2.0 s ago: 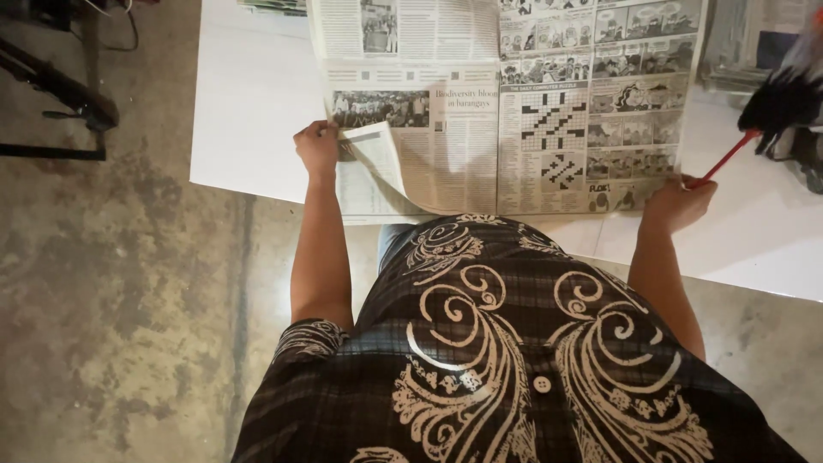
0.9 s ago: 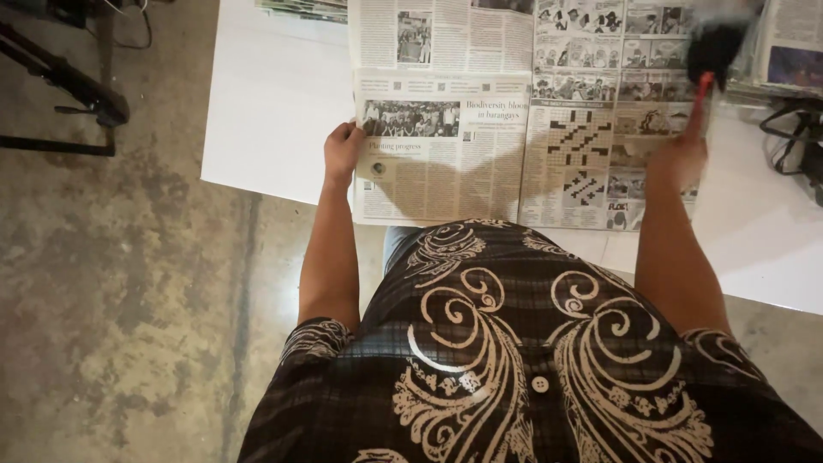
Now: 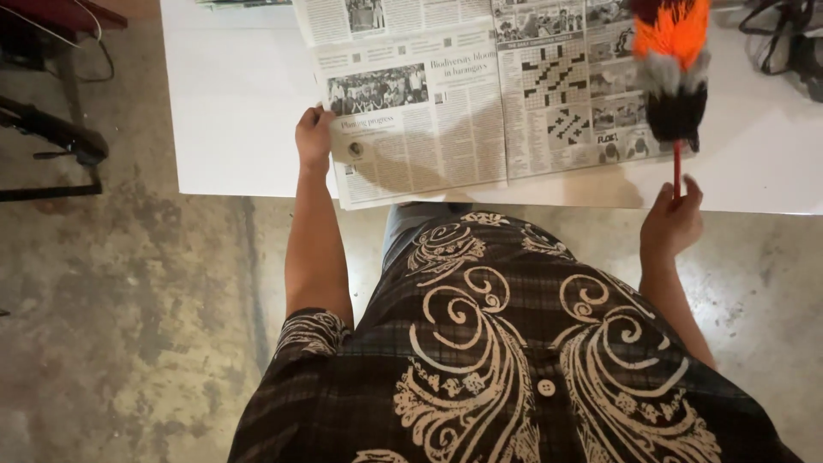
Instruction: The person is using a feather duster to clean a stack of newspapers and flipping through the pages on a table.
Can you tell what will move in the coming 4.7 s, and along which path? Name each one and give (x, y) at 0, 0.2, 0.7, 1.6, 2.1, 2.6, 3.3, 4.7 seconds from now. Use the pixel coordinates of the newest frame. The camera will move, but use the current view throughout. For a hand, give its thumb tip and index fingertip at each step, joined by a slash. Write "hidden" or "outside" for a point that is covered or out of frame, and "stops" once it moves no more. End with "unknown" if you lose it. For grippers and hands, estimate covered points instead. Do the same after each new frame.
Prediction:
multicolored feather duster: (674, 96) (754, 64) (737, 46) (462, 56) (795, 18) (801, 79) (429, 68) (674, 101)
newspaper section: (499, 80) (497, 81) (505, 75) (442, 90) (500, 92) (503, 80) stops
left hand: (327, 116)/(330, 122) (326, 117)/(329, 124) (341, 122)/(341, 118) (472, 114)/(437, 71) (391, 118)/(382, 102) (344, 154)/(340, 148) (351, 159)/(339, 140) (343, 151)/(341, 142)
right hand: (672, 187)/(686, 178) (698, 157)/(685, 163) (673, 150)/(674, 159) (489, 177)/(492, 154) (662, 93)/(663, 109) (734, 144)/(727, 152) (517, 136)/(495, 110) (675, 206)/(681, 189)

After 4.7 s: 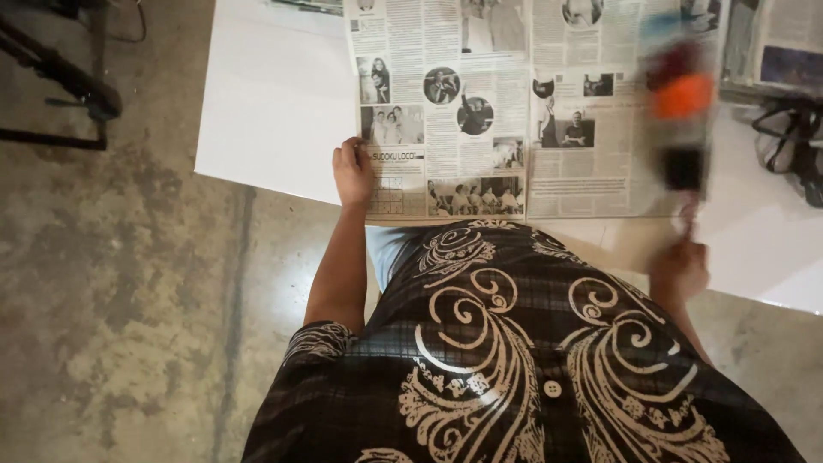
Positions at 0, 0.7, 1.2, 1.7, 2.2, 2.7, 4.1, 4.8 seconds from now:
multicolored feather duster: (683, 144) (558, 118) (716, 101) (649, 56) (459, 92) (679, 76) (572, 26) (540, 121)
newspaper section: (530, 100) (531, 99) (527, 93) (496, 81) (500, 85) (532, 82) (544, 93) (544, 93)
left hand: (362, 151)/(360, 141) (363, 150)/(361, 143) (379, 164)/(371, 144) (413, 155)/(411, 122) (396, 148)/(384, 124) (448, 151)/(443, 117) (437, 175)/(449, 141) (426, 168)/(442, 135)
right hand: (674, 244)/(680, 228) (605, 200)/(599, 182) (655, 190)/(696, 186) (569, 157)/(577, 143) (499, 174)/(495, 152) (647, 175)/(644, 163) (589, 125)/(578, 106) (587, 205)/(584, 191)

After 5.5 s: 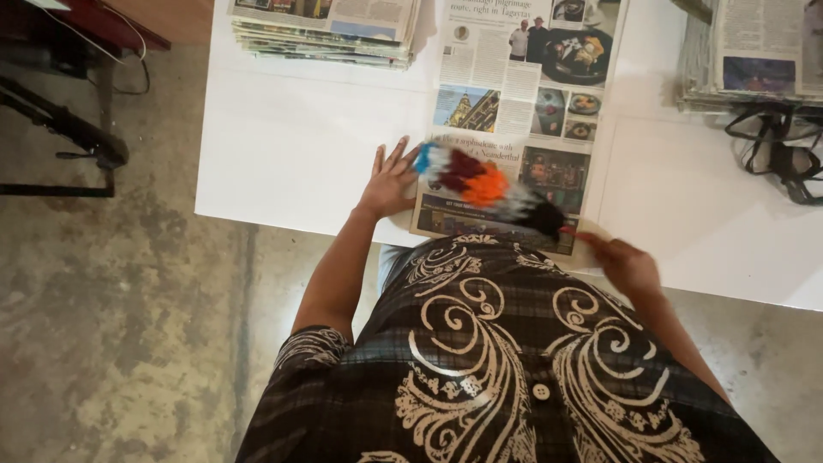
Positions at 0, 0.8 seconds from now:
multicolored feather duster: (521, 206) (622, 146)
left hand: (422, 201)/(431, 163) (446, 174)/(448, 169)
right hand: (597, 253)/(595, 244) (649, 229)/(652, 217)

